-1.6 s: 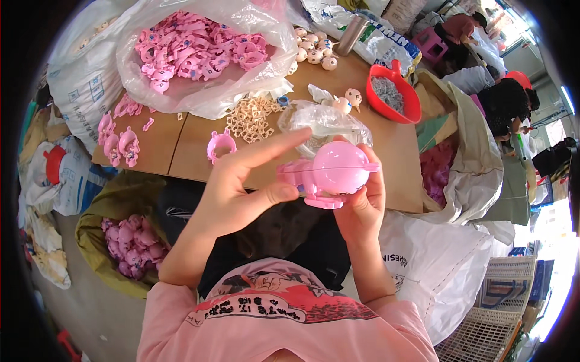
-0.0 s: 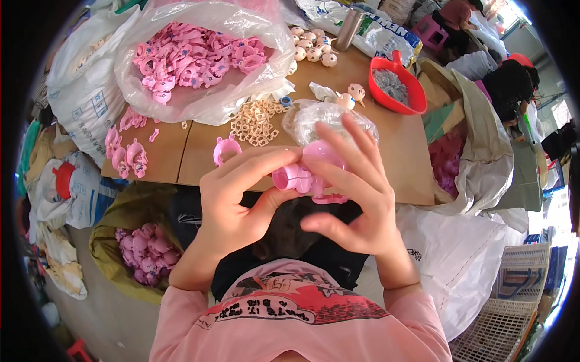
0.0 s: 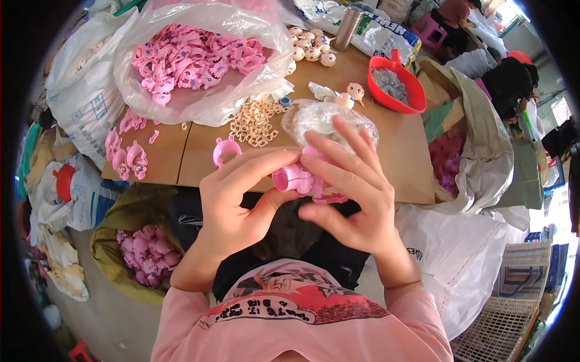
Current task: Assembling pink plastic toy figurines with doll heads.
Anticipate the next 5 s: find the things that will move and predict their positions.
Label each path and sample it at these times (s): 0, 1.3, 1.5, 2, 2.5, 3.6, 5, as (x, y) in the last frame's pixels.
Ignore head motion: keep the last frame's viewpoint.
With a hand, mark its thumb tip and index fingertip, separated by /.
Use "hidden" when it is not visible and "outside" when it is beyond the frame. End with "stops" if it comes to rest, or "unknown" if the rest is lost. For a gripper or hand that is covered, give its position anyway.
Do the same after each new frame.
assembled pink toy figurine: (310, 174) (274, 177) (271, 172) (272, 178) (273, 179) (264, 183) hidden
pink front shell with face opening: (227, 151) (227, 151) (227, 151) (227, 151) (227, 151) (227, 151) (246, 212)
left hand: (293, 190)/(291, 153) (254, 165)/(274, 154) (244, 162)/(262, 155) (249, 175)/(266, 158) (247, 176)/(267, 161) (232, 182)/(253, 165) (216, 218)/(246, 186)
right hand: (307, 212)/(312, 158) (345, 156)/(314, 150) (304, 196)/(283, 182) (290, 202)/(278, 204) (291, 204)/(279, 205) (273, 207)/(262, 205) (246, 189)/(240, 176)

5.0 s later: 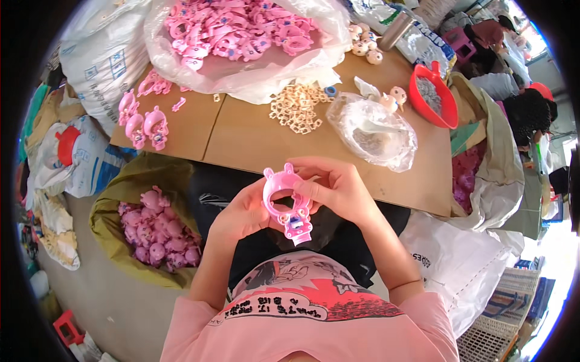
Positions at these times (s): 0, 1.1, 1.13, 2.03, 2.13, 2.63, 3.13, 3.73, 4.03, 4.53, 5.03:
pink front shell with face opening: (289, 203) (312, 179) (310, 177) (313, 158) (315, 160) (308, 163) (299, 161) (308, 187) (315, 208) (315, 210) (326, 204)
cream doll head with stem: (388, 103) (388, 103) (388, 103) (418, 137) (416, 143) (387, 143) (388, 157) (391, 163) (378, 166) (377, 172) (390, 177)
left hand: (263, 208)/(289, 175) (286, 172)/(307, 158) (286, 173)/(305, 160) (291, 151)/(305, 137) (291, 152)/(306, 139) (285, 158)/(297, 143) (278, 154)/(292, 142) (275, 169)/(310, 167) (277, 165)/(327, 191) (282, 167)/(334, 191) (301, 182)/(330, 184)
right hand: (299, 180)/(289, 164) (336, 157)/(331, 144) (338, 155)/(333, 142) (419, 138)/(424, 125) (415, 145)/(418, 132) (384, 153)/(392, 136) (383, 169)/(393, 146) (411, 163)/(390, 148) (381, 195)/(386, 140) (383, 198)/(383, 151) (390, 208)/(401, 152)

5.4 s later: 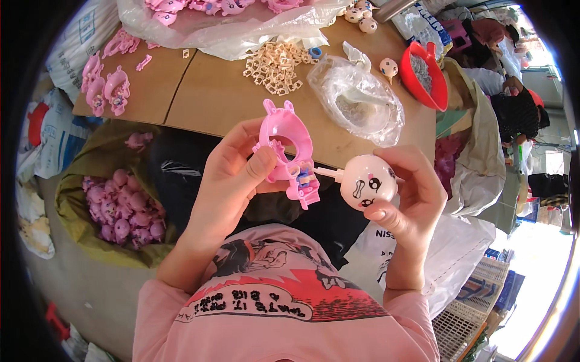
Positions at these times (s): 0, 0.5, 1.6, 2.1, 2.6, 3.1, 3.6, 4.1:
pink front shell with face opening: (290, 152) (284, 149) (296, 176) (295, 180) (295, 182) (295, 183) (300, 187) (308, 203)
cream doll head with stem: (368, 183) (359, 192) (353, 151) (334, 157) (331, 155) (327, 156) (318, 164) (315, 192)
left hand: (264, 139)/(280, 124) (263, 141)/(277, 126) (261, 146)/(296, 150) (261, 146)/(300, 154) (266, 148)/(303, 160) (267, 148)/(305, 158) (270, 151)/(307, 156) (281, 210)/(306, 151)
right hand: (359, 213)/(379, 153) (348, 228)/(373, 162) (373, 166)/(362, 118) (354, 167)/(335, 124) (350, 164)/(334, 122) (348, 165)/(332, 125) (343, 173)/(325, 135) (331, 226)/(350, 166)

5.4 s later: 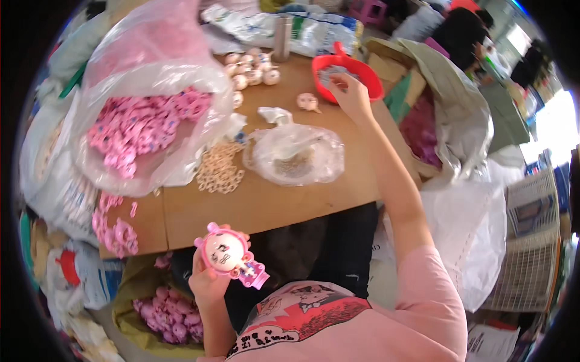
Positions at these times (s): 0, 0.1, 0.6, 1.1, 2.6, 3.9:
pink front shell with face opening: (232, 258) (227, 257) (248, 231) (268, 205) (264, 225) (265, 225)
cream doll head with stem: (224, 252) (220, 251) (242, 223) (262, 198) (260, 217) (260, 218)
left hand: (210, 275)/(224, 225) (206, 273)/(220, 225) (223, 242)/(236, 204) (240, 208)/(249, 187) (243, 238)/(262, 200) (243, 237)/(261, 201)
right hand: (331, 85)/(332, 77) (360, 87)/(361, 83) (396, 137)/(397, 135) (394, 120)/(391, 111) (338, 95)/(333, 89) (333, 95)/(334, 92)

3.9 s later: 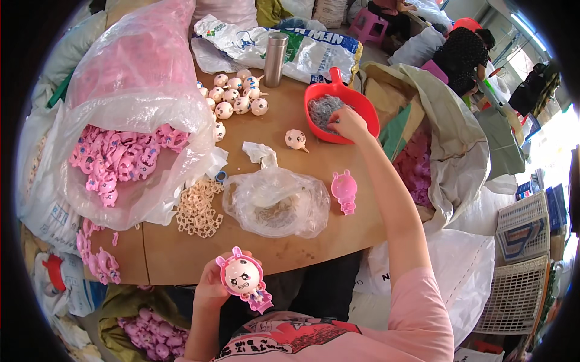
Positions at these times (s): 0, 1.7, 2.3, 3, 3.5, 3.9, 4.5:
pink front shell with face opening: (246, 281) (251, 248) (239, 249) stops
cream doll head with stem: (241, 275) (245, 247) (236, 246) stops
small metal spring: hidden (320, 204) (301, 250) (321, 259) (327, 273) (328, 275) (319, 275)
left hand: (224, 293)/(243, 251) (237, 261)/(239, 228) (299, 267)/(288, 247) (313, 264)/(315, 261) (321, 277)/(323, 273) (323, 279)/(325, 274) (312, 278)/(313, 274)
right hand: (330, 128)/(331, 124) (329, 195)/(324, 200) (309, 244)/(306, 242) (372, 197)/(372, 197) (356, 198)/(358, 196) (353, 201)/(355, 198) (404, 169)/(398, 167)

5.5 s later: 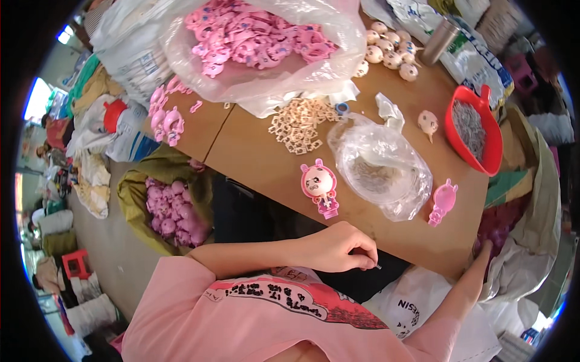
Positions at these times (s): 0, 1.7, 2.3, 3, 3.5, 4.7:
pink front shell with face opening: (321, 189) (321, 189) (321, 189) (321, 189) hidden (335, 187)
pink back shell with ears: hidden (344, 236) (357, 228) (357, 226) (356, 222) (391, 191)
small metal spring: (378, 266) (353, 213) hidden hidden hidden hidden
left hand: (370, 266)/(373, 264) (341, 212)/(350, 213) (349, 219)/(374, 190) (347, 215)/(369, 187) (342, 219)/(365, 187) (313, 193)/(334, 139)
right hand: (483, 236)/(482, 232) (354, 229)/(360, 210) (358, 254)/(365, 242) (343, 268)/(356, 247) (399, 262)/(401, 221) (404, 226)/(399, 208)

